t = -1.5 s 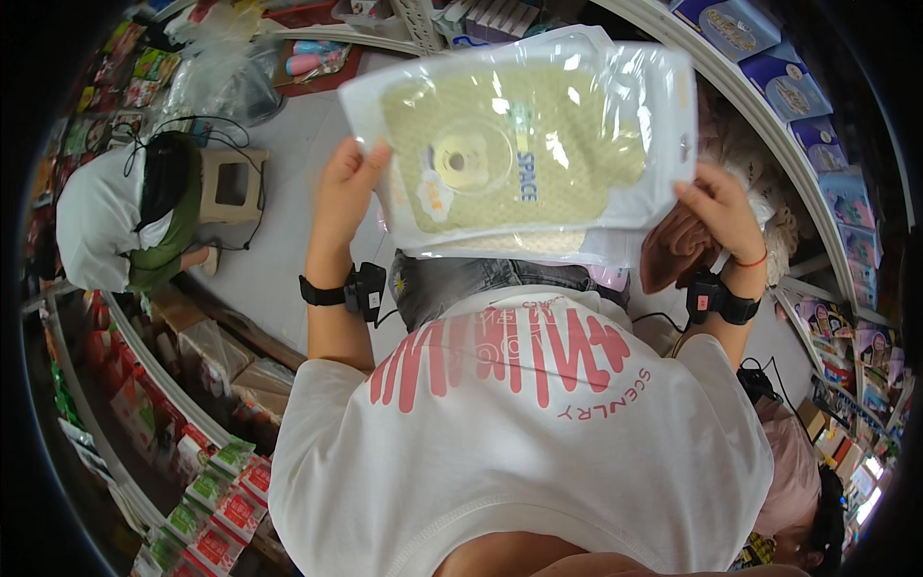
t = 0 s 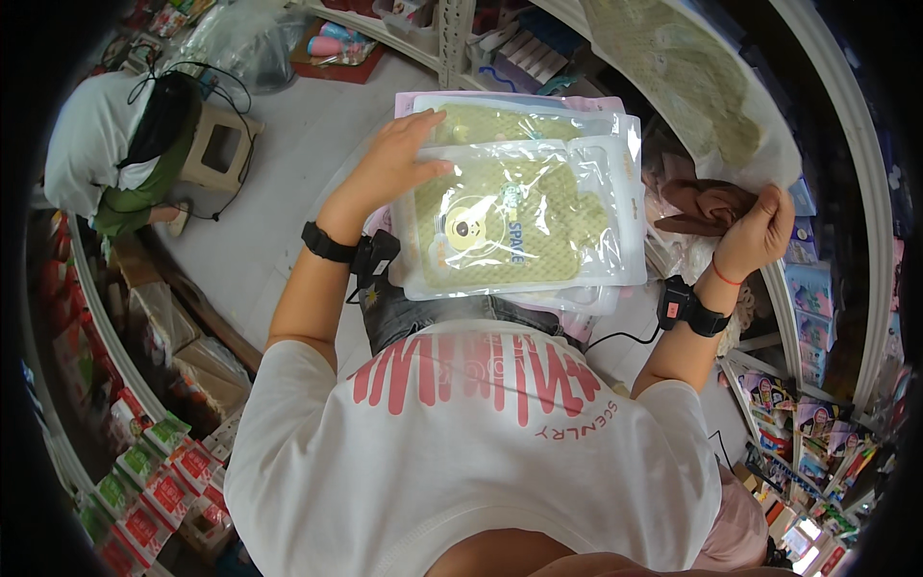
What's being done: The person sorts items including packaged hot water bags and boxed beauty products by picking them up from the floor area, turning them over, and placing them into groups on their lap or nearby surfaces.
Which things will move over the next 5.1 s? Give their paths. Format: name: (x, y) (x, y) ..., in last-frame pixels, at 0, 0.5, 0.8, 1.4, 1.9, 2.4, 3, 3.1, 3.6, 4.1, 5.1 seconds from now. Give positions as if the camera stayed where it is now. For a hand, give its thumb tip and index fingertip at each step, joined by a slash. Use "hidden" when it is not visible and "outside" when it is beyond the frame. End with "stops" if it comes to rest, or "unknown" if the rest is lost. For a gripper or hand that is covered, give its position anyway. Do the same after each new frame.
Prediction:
brown cloth: (704, 206) (675, 247) (711, 191) (473, 153) (622, 164) (633, 171) (681, 196) (694, 194) (495, 154) (624, 233) (636, 237)
packaged green hot water bag with SPACE print: (516, 219) (508, 257) stops
packaged green hot water bag with winking face: (685, 87) (557, 135) (516, 167) (512, 157) (517, 169) (523, 146) (530, 198) (530, 195) (529, 194) (528, 198) (538, 141)
left hand: (446, 165)/(441, 117) (440, 149)/(446, 132) (438, 182)/(445, 172) (440, 191)/(445, 166) (438, 185)/(443, 168) (428, 172)/(434, 161) (413, 213)/(437, 219) (414, 210)/(438, 217) (434, 202)/(444, 172) (438, 210)/(457, 186) (394, 152)/(426, 157)
right hand: (771, 188)/(767, 180) (718, 179)/(712, 173) (790, 217)/(781, 207) (495, 198)/(466, 177) (661, 160)/(658, 145) (657, 172)/(655, 167) (717, 184)/(713, 187) (738, 184)/(735, 181) (505, 210)/(487, 202) (669, 193)/(667, 179) (681, 189)/(684, 190)

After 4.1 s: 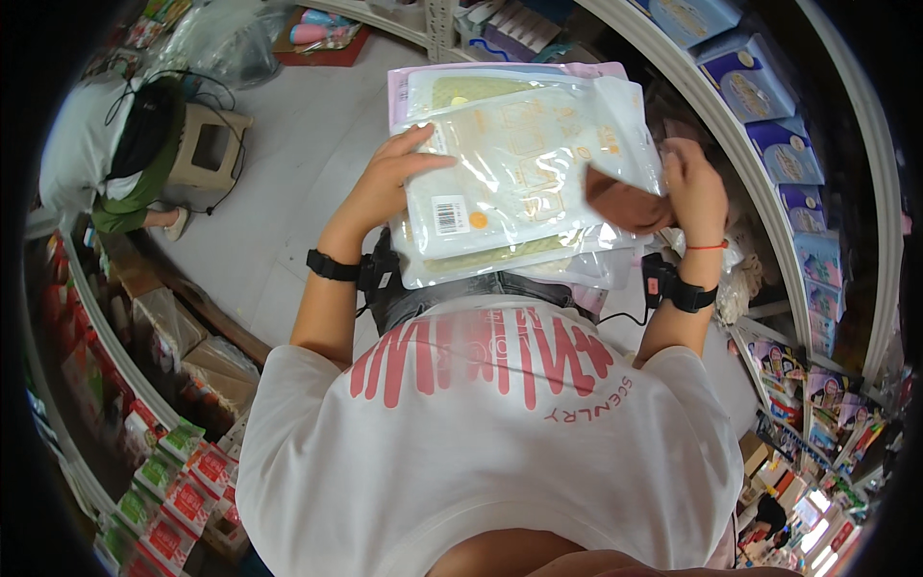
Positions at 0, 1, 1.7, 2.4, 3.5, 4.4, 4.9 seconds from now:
brown cloth: (629, 202) (642, 206) (649, 207) (698, 180) (700, 162) (498, 123) (558, 160)
packaged green hot water bag with winking face: (526, 170) (531, 109) (513, 181) (524, 207) (501, 238) stops
packaged green hot water bag with winking face: (487, 89) (487, 89) (487, 89) (686, 79) (501, 147) (512, 152) (510, 148)
left hand: (434, 188)/(451, 162) (381, 132)/(416, 134) (441, 168)/(431, 104) (449, 184)/(468, 127) (410, 206)/(417, 189) (426, 204)/(431, 189) (428, 194)/(429, 192)
right hand: (675, 160)/(671, 145) (687, 156)/(690, 157) (636, 141)/(637, 133) (755, 130)/(754, 121) (786, 145)/(768, 137) (483, 156)/(464, 118) (593, 171)/(567, 165)

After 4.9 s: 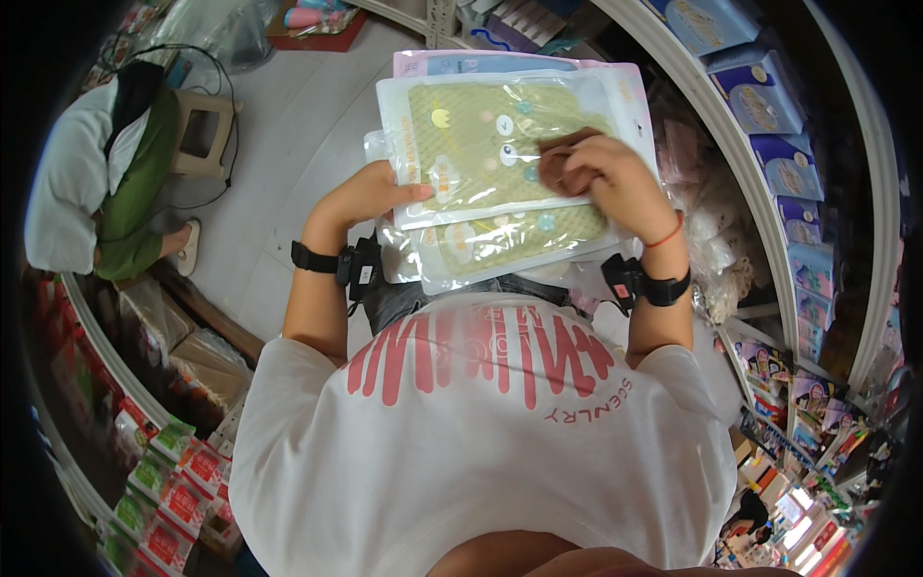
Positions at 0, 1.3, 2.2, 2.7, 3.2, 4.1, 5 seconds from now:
brown cloth: (567, 162) (642, 171) (654, 174) (668, 150) (703, 154) (596, 191) (656, 228)
packaged green hot water bag with winking face: (512, 144) (518, 128) (523, 111) (560, 61) (536, 175) (526, 169) (544, 177)
left hand: (431, 190)/(430, 187) (413, 160)/(411, 163) (413, 143)/(419, 137) (400, 121)/(403, 107) (397, 165)/(422, 161) (399, 168)/(416, 161) (414, 207)/(433, 185)
right hand: (601, 175)/(576, 167) (620, 158)/(625, 153) (640, 144)/(635, 145) (674, 115)/(673, 112) (734, 139)/(739, 135) (631, 196)/(612, 191) (644, 189)/(664, 142)

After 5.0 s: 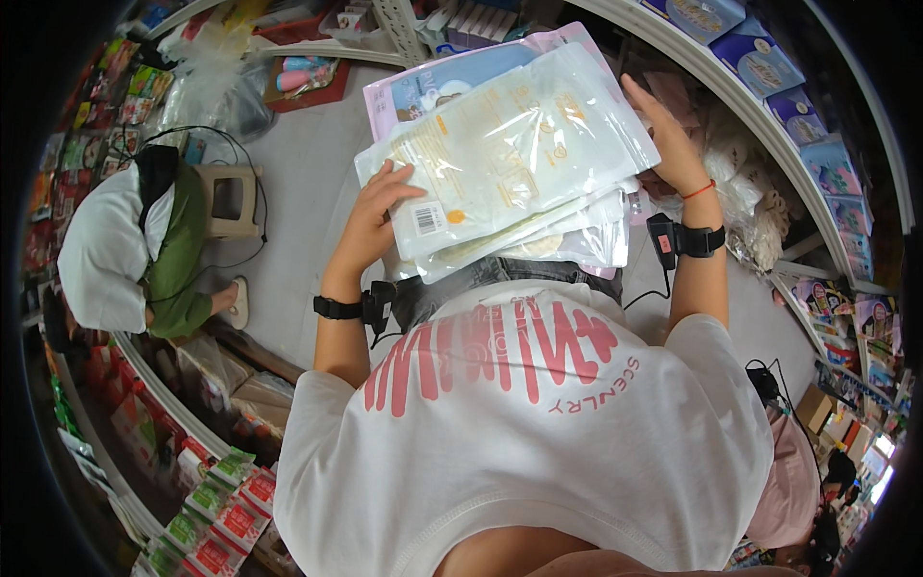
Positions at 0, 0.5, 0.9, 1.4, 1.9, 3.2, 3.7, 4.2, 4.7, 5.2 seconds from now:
brown cloth: (652, 173) (651, 127) (643, 185) (638, 172) (638, 212) (653, 218) (651, 242) (670, 238) (647, 271) (644, 260)
packaged green hot water bag with winking face: (516, 151) (494, 105) (497, 172) (504, 175) (485, 172) (508, 179) (500, 172) (496, 191) (489, 210) (492, 216)
left hand: (411, 212)/(422, 187) (365, 159)/(365, 144) (395, 182)/(389, 172) (418, 173)/(405, 136) (380, 156)/(384, 148) (432, 166)/(421, 126) (414, 151)/(417, 135) (447, 157)/(445, 112) (486, 184)/(481, 125) (481, 165)/(487, 143)
right hand: (628, 138)/(627, 85) (668, 91)/(663, 81) (630, 134)/(633, 135) (634, 122)/(631, 122) (631, 170)/(628, 149) (648, 168)/(639, 169) (645, 193)/(624, 174) (661, 190)/(641, 163) (623, 238)/(610, 229) (619, 216)/(603, 199)

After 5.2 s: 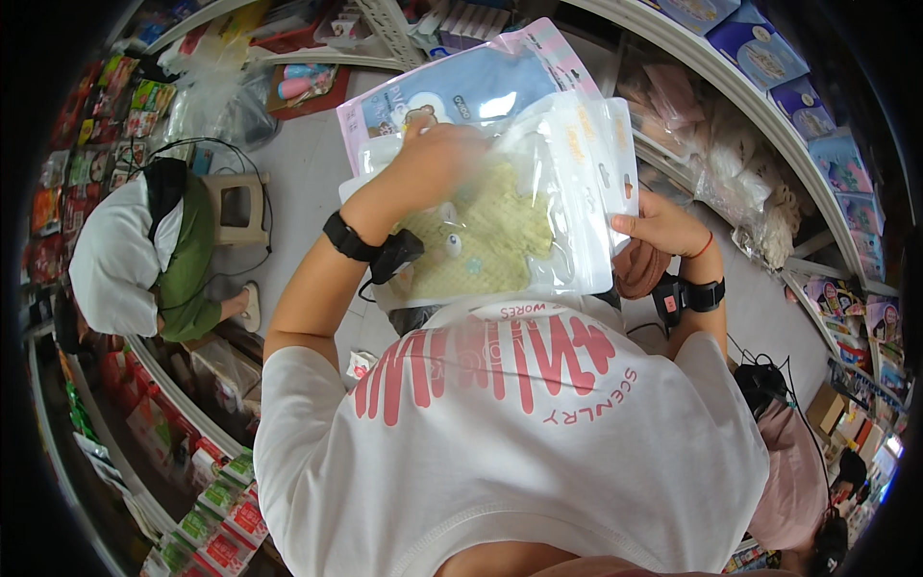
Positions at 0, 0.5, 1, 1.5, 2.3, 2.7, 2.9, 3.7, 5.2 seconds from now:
brown cloth: (640, 265) (652, 206) (627, 169) (574, 204) (563, 172) (688, 193) (675, 166) (604, 109) (584, 159)
packaged green hot water bag with winking face: (483, 224) (477, 221) (464, 221) (406, 142) (473, 142) (625, 141) (621, 114) (563, 88) (559, 48)
blue bear hot water bag in pink package: (461, 95) (461, 95) (461, 95) (461, 95) (461, 95) (395, 128) (413, 115) (411, 109) (384, 138)
blue bear hot water bag in pink package: hidden hidden hidden (473, 230) (473, 230) (473, 230) (473, 230) (473, 230) (454, 217)
left hand: (470, 172)/(476, 149) (475, 175)/(472, 136) (448, 175)/(448, 154) (339, 115)/(358, 106) (407, 142)/(422, 139) (412, 206)/(416, 181) (415, 206)/(418, 181) (408, 221)/(409, 195) (385, 195)/(378, 162)
right hand: (612, 220)/(598, 202) (684, 153)/(661, 155) (652, 124)/(635, 125) (541, 159)/(536, 120) (533, 110)/(542, 134) (680, 159)/(671, 153) (676, 137)/(674, 139) (600, 77)/(606, 83) (544, 140)/(538, 114)

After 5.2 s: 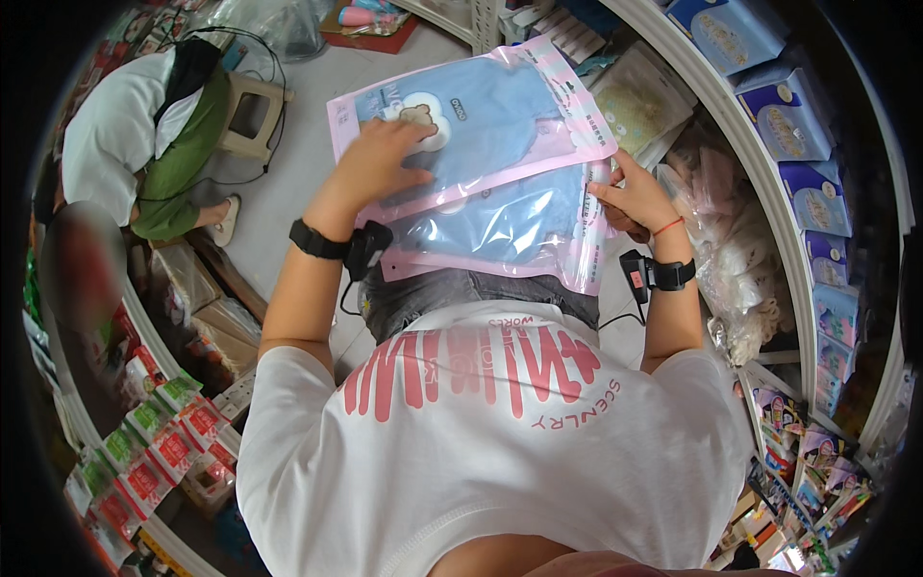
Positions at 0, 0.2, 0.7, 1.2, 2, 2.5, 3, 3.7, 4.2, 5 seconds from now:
brown cloth: (623, 216) (632, 212) (636, 208) (626, 282) (644, 246) (613, 258) (598, 203) (690, 147) (645, 157) (571, 229)
blue bear hot water bag in pink package: (469, 127) (472, 122) (483, 131) (493, 171) (498, 166) (488, 135) (472, 119) (469, 123) (477, 120) (491, 132)
blue bear hot water bag in pink package: (490, 226) (483, 233) (483, 233) (480, 267) (506, 246) (505, 204) (495, 178) (491, 206) (494, 202) (516, 202)
blue bear hot water bag in pink package: (411, 271) (411, 271) (411, 271) (411, 271) (609, 234) (612, 194) (560, 183) (632, 116) (629, 122) (646, 107)
left hand: (424, 172)/(430, 135) (386, 170)/(357, 114) (389, 193)/(366, 128) (380, 180)/(352, 149) (382, 208)/(394, 205) (389, 198)/(398, 187) (384, 179)/(392, 166) (376, 198)/(370, 171) (385, 196)/(379, 169) (431, 188)/(425, 153)
right hand: (595, 183)/(599, 156) (612, 177)/(611, 160) (618, 172)/(619, 169) (605, 256)/(601, 255) (645, 188)/(626, 174) (618, 204)/(596, 210) (617, 164)/(608, 160) (709, 127)/(707, 123) (658, 145)/(665, 146) (577, 166)/(559, 196)

